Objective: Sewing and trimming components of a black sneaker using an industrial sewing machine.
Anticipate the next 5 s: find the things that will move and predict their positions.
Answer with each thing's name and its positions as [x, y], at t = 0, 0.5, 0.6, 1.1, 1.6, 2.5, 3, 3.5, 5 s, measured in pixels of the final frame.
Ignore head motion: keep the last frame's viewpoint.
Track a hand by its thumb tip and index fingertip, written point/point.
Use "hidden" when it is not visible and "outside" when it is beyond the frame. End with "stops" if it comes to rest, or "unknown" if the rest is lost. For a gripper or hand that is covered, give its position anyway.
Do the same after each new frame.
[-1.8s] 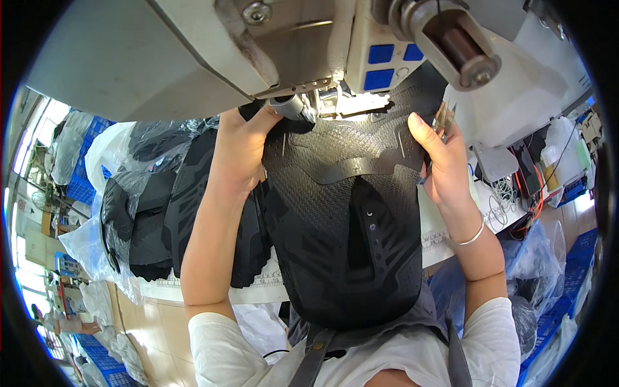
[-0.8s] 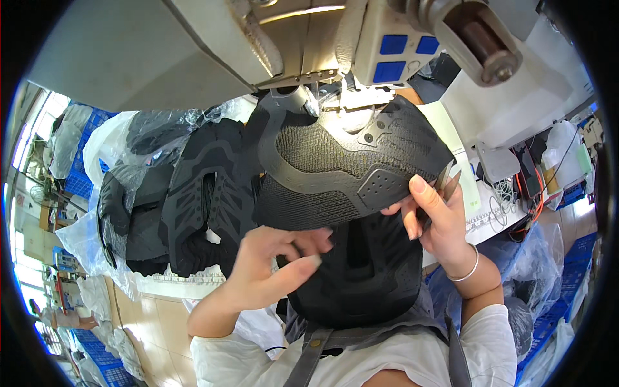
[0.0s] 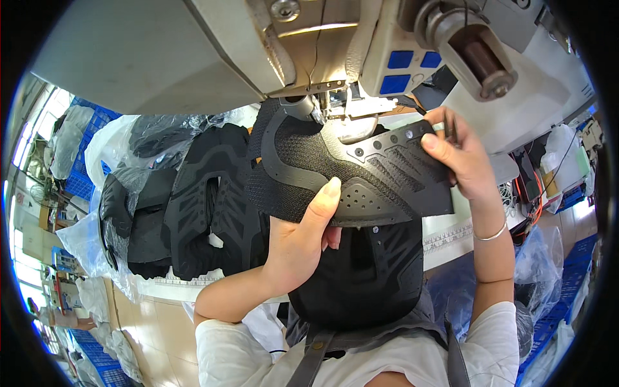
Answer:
black sneaker upper: [343, 169] [344, 164] [341, 162] [340, 164] [335, 175] [330, 177] [307, 174] [297, 171] [273, 160]
metal thread snips: [451, 134] [454, 132] [452, 130] [451, 152] [444, 178] [461, 167] [476, 191] [459, 163] [433, 145]
left hand: [329, 186]/[339, 203] [323, 172]/[328, 193] [321, 167]/[326, 188] [300, 148]/[307, 177] [298, 153]/[329, 185] [320, 209]/[332, 205] [293, 196]/[299, 190] [290, 186]/[293, 178] [265, 102]/[269, 96]
right hand: [424, 137]/[424, 130] [426, 133]/[413, 116] [427, 128]/[416, 112] [425, 152]/[415, 131] [416, 184]/[415, 153] [431, 173]/[428, 160] [446, 182]/[440, 167] [447, 149]/[440, 149] [421, 118]/[424, 128]

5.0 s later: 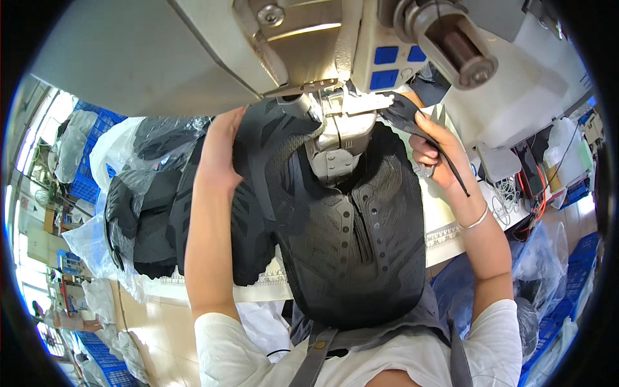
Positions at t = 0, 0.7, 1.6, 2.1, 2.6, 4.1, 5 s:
black sneaker upper: [271, 160] [117, 173] [225, 192] stops
black sneaker upper: [356, 232] [356, 232] [356, 232] [361, 235] [407, 261] [355, 227] [355, 227]
metal thread snips: [432, 140] [451, 158] [425, 190] [447, 209] [471, 204] [389, 157] [387, 155]
left hand: [262, 103]/[267, 96] [71, 211]/[80, 206] [214, 176]/[196, 131] [341, 275]/[328, 215] [350, 304]/[368, 302] [321, 255]/[320, 236] [319, 257]/[321, 240]
right hand: [420, 114]/[423, 123] [432, 149]/[418, 145] [403, 198]/[414, 171] [426, 213]/[416, 204] [470, 212]/[439, 210] [379, 175]/[377, 165] [377, 174]/[381, 167]

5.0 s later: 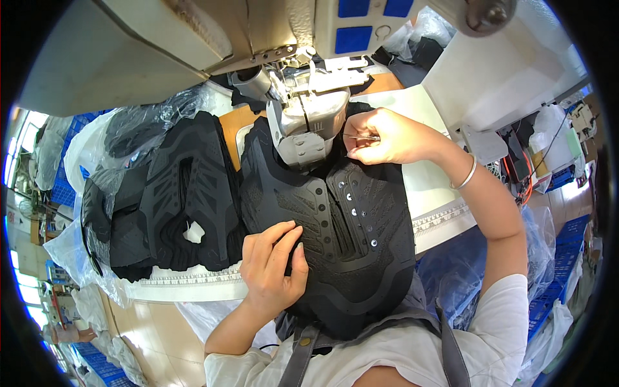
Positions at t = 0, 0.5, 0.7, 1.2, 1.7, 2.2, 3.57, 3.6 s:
metal thread snips: [366, 138] [407, 219] [408, 247] [426, 242] [428, 253] [435, 258] hidden hidden
tiny scrap of material: hidden [361, 234] [359, 240] [369, 250] [370, 250] [375, 256] hidden hidden
left hand: [296, 249]/[298, 231] [339, 239]/[351, 234] [344, 245]/[353, 240] [348, 254]/[356, 250] [353, 258]/[360, 247] [355, 266]/[364, 252] [349, 268]/[353, 261] [346, 266]/[350, 260]
right hand: [356, 158]/[360, 151] [373, 237]/[375, 224] [382, 243]/[378, 229] [379, 256]/[373, 236] [377, 249]/[380, 240] [383, 250]/[386, 246] [448, 232]/[451, 227] [464, 224]/[463, 221]

